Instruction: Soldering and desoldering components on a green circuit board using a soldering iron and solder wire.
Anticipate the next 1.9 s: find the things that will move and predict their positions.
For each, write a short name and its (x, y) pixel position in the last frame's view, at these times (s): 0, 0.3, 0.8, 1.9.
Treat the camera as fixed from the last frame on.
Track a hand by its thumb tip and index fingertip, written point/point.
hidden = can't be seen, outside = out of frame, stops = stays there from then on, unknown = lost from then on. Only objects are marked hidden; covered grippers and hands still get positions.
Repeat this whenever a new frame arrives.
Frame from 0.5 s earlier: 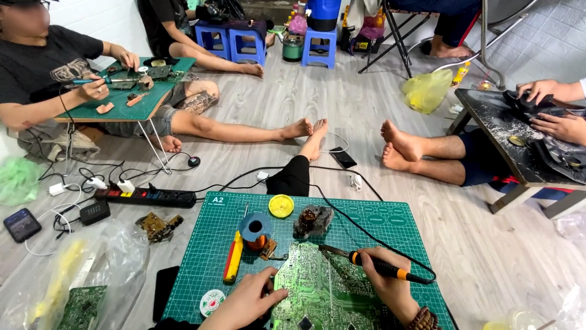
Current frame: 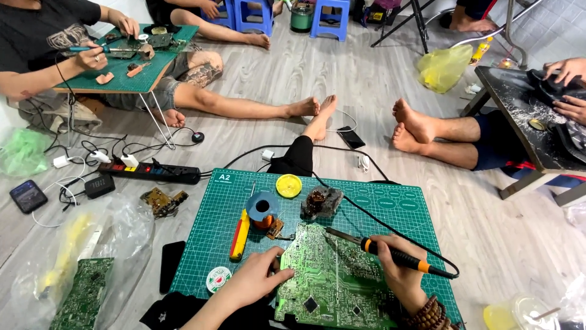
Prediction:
black and orange soldering iron: (388, 252) (394, 251) (397, 245) (400, 240)
right hand: (378, 244)/(372, 240) (384, 243)/(376, 238) (391, 234)/(381, 232) (398, 230)/(386, 231)

